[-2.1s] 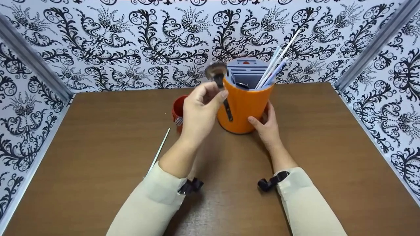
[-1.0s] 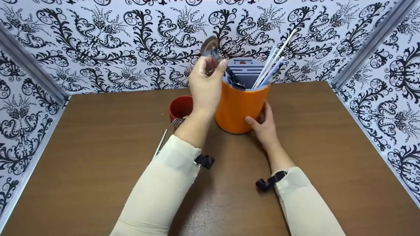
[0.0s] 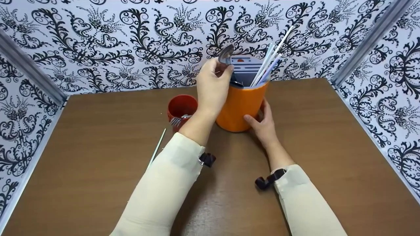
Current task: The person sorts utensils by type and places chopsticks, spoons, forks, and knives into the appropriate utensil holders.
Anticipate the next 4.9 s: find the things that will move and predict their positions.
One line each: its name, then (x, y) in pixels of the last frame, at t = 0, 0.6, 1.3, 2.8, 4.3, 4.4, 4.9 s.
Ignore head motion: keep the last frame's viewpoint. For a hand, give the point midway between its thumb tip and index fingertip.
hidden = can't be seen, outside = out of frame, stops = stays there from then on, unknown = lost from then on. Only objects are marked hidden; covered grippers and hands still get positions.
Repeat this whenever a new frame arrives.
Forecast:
left hand: (233, 66) (224, 71) (221, 87) (203, 134) (185, 160) stops

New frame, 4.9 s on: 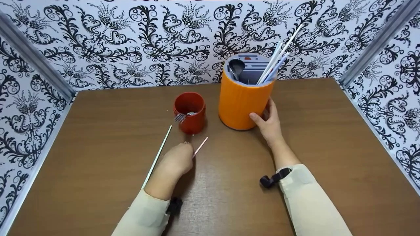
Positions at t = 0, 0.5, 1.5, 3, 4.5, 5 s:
pink chopstick: (194, 156) (194, 159) (197, 160) (214, 102) (248, 53) (259, 57)
left hand: (190, 159) (191, 164) (203, 156) (214, 104) (251, 59) (260, 59)

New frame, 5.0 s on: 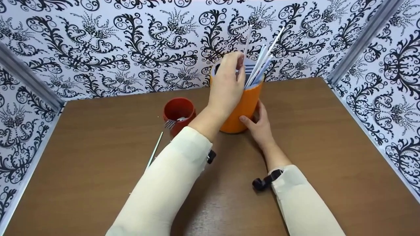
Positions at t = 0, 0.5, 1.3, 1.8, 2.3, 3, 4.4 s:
pink chopstick: (244, 60) (252, 64) (255, 69) stops
left hand: (246, 63) (252, 66) (252, 71) (250, 82) (244, 93) (217, 120) (185, 150)

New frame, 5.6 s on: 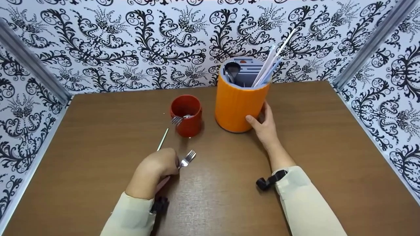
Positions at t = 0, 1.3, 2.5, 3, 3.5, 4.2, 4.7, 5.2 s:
pink-handled fork: (176, 170) (168, 165) (181, 122) (169, 100) (162, 100) (166, 102) (172, 106) hidden
left hand: (174, 172) (172, 164) (184, 121) (170, 100) (164, 100) (168, 102) (175, 105) (180, 109)
right hand: (256, 107) (256, 107) (263, 109) (238, 111) (198, 112) (195, 114) stops

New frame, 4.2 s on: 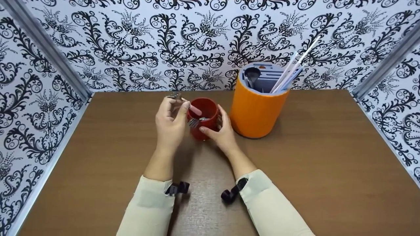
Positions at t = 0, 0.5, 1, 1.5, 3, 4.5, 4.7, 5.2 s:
pink-handled fork: (186, 104) (190, 108) hidden hidden (194, 119) stops
pale green chopstick: (166, 164) (166, 164) (166, 164) (166, 164) (166, 164) (169, 159) (170, 158) (173, 158)
left hand: (187, 104) (193, 107) (198, 111) (195, 109) (175, 120) (172, 158) (174, 158) (178, 153)
right hand: (211, 117) (209, 118) (209, 118) (209, 118) (209, 118) (213, 120) (215, 122) (226, 123)

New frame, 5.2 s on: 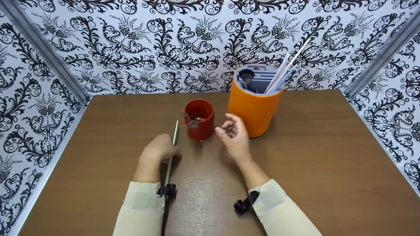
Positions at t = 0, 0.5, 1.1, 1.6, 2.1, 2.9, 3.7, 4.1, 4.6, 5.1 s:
pale green chopstick: (171, 158) (173, 147) (173, 130) (188, 127) (211, 121) (240, 62) (270, 60) (274, 65) (275, 74) (277, 76)
left hand: (176, 154) (176, 138) (174, 126) (189, 126) (211, 123) (244, 68) (268, 67) (272, 72) (272, 73) (273, 78)
right hand: (223, 123) (270, 121) (274, 116) (266, 115) stops

